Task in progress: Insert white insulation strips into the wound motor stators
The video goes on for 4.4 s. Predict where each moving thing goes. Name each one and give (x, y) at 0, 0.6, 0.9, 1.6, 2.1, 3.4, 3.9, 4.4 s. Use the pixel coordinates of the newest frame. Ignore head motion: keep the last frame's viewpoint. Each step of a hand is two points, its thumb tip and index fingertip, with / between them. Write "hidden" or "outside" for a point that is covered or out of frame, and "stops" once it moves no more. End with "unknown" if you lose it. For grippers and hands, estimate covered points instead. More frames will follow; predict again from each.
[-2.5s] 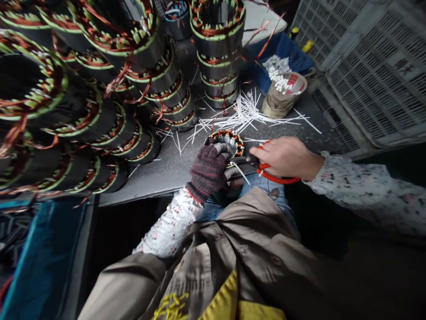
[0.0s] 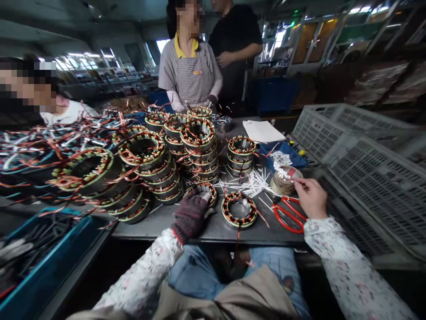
copper-wound motor stator: (202, 196) (194, 197) stops
white insulation strip: hidden hidden (293, 176) (295, 195) (259, 213) (257, 229) (259, 234) (251, 222)
left hand: (212, 208)/(208, 193) (242, 234)/(242, 212) (244, 229)/(247, 217) (245, 265)/(246, 257) (247, 224)/(244, 212) (254, 228)/(248, 202) (254, 228)/(247, 201) unknown
right hand: (294, 182)/(293, 182) (288, 182)/(286, 180) (296, 179)/(297, 179) (285, 233)/(281, 228) (261, 245)/(257, 239) (267, 244)/(266, 255) (273, 251)/(274, 264) (256, 227)/(255, 234)

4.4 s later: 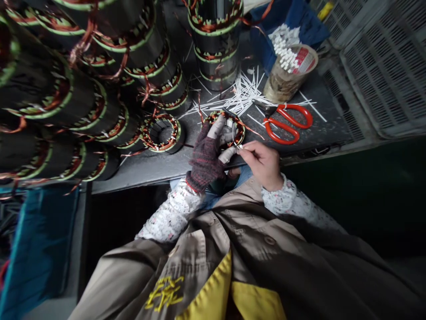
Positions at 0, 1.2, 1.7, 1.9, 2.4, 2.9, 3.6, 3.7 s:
white insulation strip: (237, 146) (235, 147) (248, 119) (270, 129) (277, 116) hidden hidden hidden
white insulation strip: hidden hidden hidden hidden hidden (298, 68) (249, 150) (251, 155)
right hand: (243, 150)/(242, 158) (256, 146)/(255, 163) (241, 134)/(235, 136) (234, 149)/(232, 147) (274, 114)/(273, 118) (295, 73)/(297, 69) (268, 179)/(263, 180) (269, 176)/(264, 178)

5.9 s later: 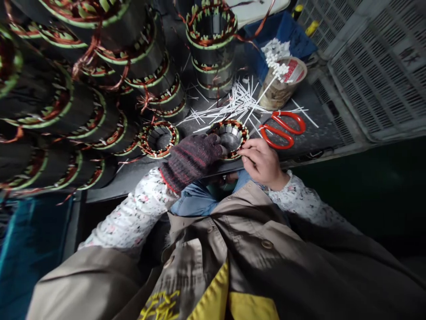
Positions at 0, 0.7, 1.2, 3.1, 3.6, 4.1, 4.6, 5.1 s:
red-handled scissors: (280, 127) (280, 127) (280, 127) (280, 127) (280, 127) (280, 127) (275, 140) (271, 152)
white insulation strip: hidden (283, 94) (247, 165) hidden (250, 157) (231, 148) hidden hidden
left hand: (220, 155)/(222, 151) (237, 158)/(231, 152) (235, 157)/(233, 134) (233, 155)/(237, 150) (236, 162)/(230, 154) (236, 164)/(231, 154) stops
right hand: (246, 155)/(239, 153) (302, 108)/(304, 110) (263, 186)/(258, 190) unknown

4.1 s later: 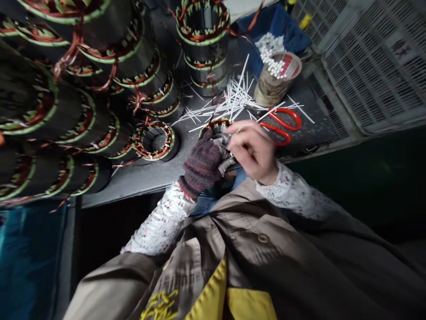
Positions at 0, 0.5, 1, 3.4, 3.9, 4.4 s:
red-handled scissors: (280, 124) (273, 136) (269, 148) (267, 128) stops
copper-wound motor stator: (218, 140) (220, 141) (220, 141) hidden (145, 132) (149, 133)
right hand: (233, 139)/(235, 148) (275, 130)/(266, 114) (259, 144)/(256, 132) (214, 136)/(214, 142) (203, 112)/(208, 118) (194, 69)/(205, 48)

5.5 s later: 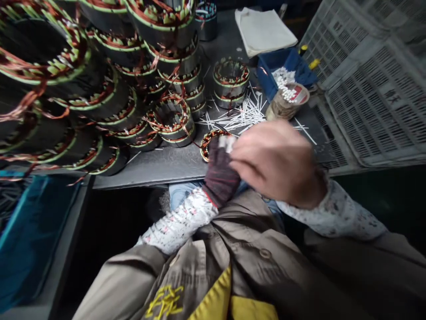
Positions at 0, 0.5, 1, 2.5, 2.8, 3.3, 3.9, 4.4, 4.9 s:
copper-wound motor stator: (216, 147) (224, 148) (222, 146) (223, 144) (223, 145) (222, 145) (231, 147) (236, 147) (229, 146)
white insulation strip: hidden (293, 98) (256, 151) (238, 160) (236, 158) (246, 157) (261, 142) hidden hidden
left hand: (239, 166)/(234, 151) (233, 163)/(230, 158) (236, 163)/(230, 138) (234, 158)/(236, 156) (234, 158)/(236, 156) (234, 161)/(234, 146) (227, 165)/(235, 157) (231, 165)/(233, 164) (242, 164)/(236, 159)
right hand: (237, 155)/(234, 160) (291, 104)/(291, 103) (266, 177)/(260, 174) (241, 160)/(238, 166) (237, 158)/(241, 166) (259, 161)/(254, 172) (231, 165)/(236, 163) (301, 116)/(300, 125) (259, 159)/(260, 157)

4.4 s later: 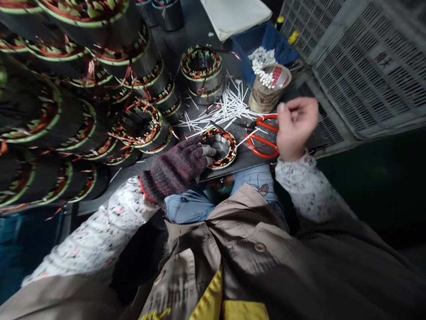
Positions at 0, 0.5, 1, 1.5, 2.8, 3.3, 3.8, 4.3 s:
white insulation strip: hidden (258, 111) (231, 161) (227, 160) (241, 138) hidden hidden hidden
white insulation strip: hidden hidden hidden hidden hidden (290, 82) (241, 166) (229, 158)
left hand: (214, 170)/(218, 167) (228, 165)/(221, 160) (229, 165)/(219, 137) (224, 160)/(226, 154) (215, 163)/(219, 160) (225, 168)/(222, 163) (229, 162)/(223, 155) unknown
right hand: (282, 103)/(284, 113) (243, 159)/(244, 156) (243, 172)/(240, 177) (231, 160)/(229, 167) (236, 164)/(232, 163) (280, 85)/(284, 86) (258, 189)/(253, 192) (234, 162)/(233, 168)

